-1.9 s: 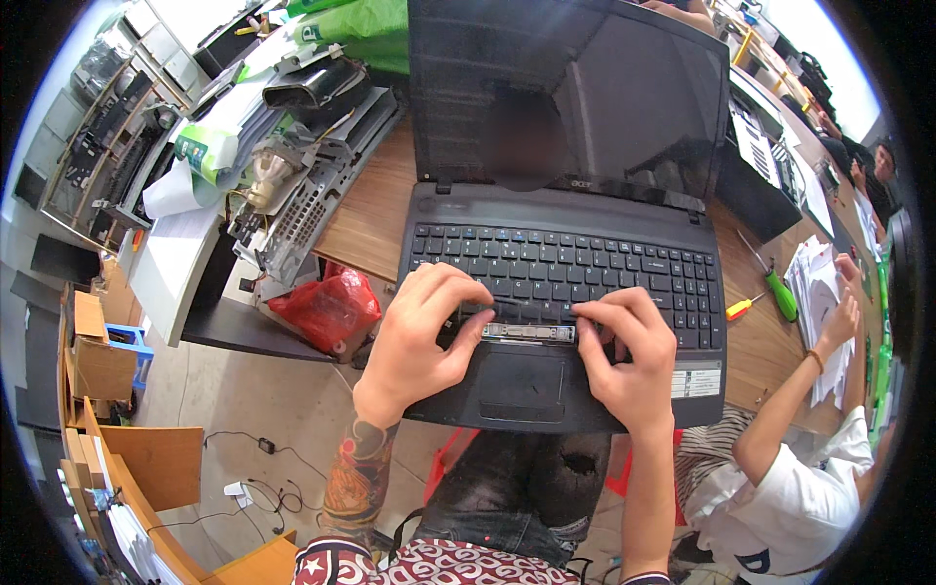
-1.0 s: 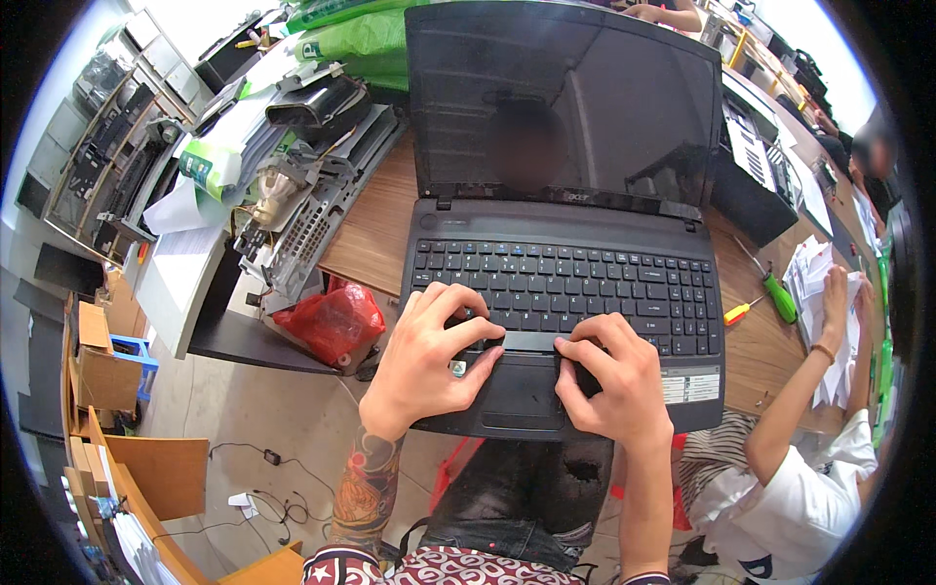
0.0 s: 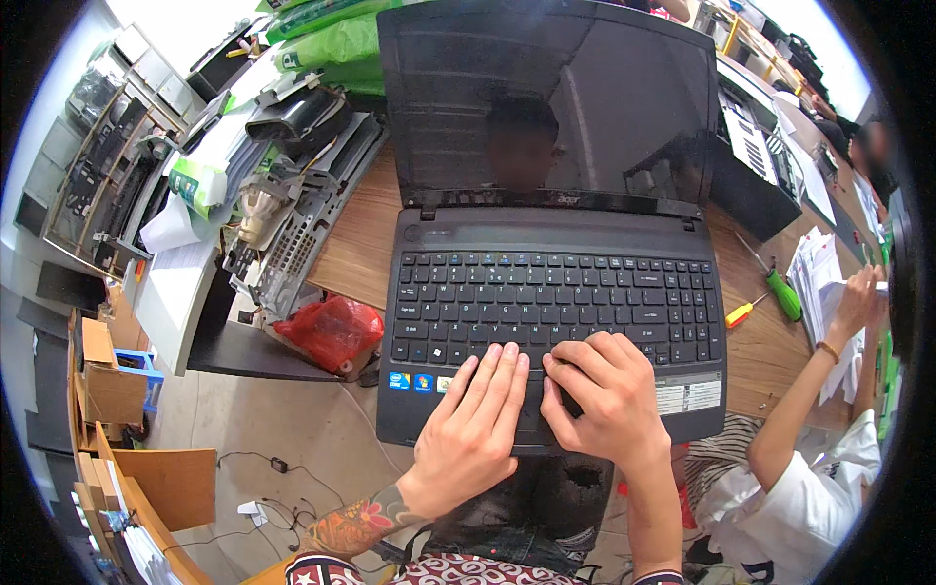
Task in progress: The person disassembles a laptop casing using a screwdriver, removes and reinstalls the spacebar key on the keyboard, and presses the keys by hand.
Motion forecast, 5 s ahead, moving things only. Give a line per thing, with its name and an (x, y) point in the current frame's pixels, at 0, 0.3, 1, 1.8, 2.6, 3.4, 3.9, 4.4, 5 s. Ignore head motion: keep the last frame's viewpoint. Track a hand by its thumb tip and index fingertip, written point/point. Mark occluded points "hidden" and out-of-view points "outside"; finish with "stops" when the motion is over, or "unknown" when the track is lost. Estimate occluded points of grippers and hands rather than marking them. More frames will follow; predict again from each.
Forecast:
left hand: (500, 440)/(522, 359) (504, 432)/(523, 351) (518, 432)/(522, 357) (519, 426)/(528, 352) (517, 423)/(519, 348) (503, 428)/(522, 346) (503, 427)/(518, 345) (502, 429)/(518, 352) (511, 423)/(522, 352)
right hand: (551, 384)/(553, 366) (533, 410)/(551, 360) (512, 461)/(543, 376) (512, 453)/(544, 365) (510, 450)/(541, 367) (513, 440)/(536, 368) (532, 433)/(519, 377) (541, 419)/(527, 377) (538, 428)/(531, 370)

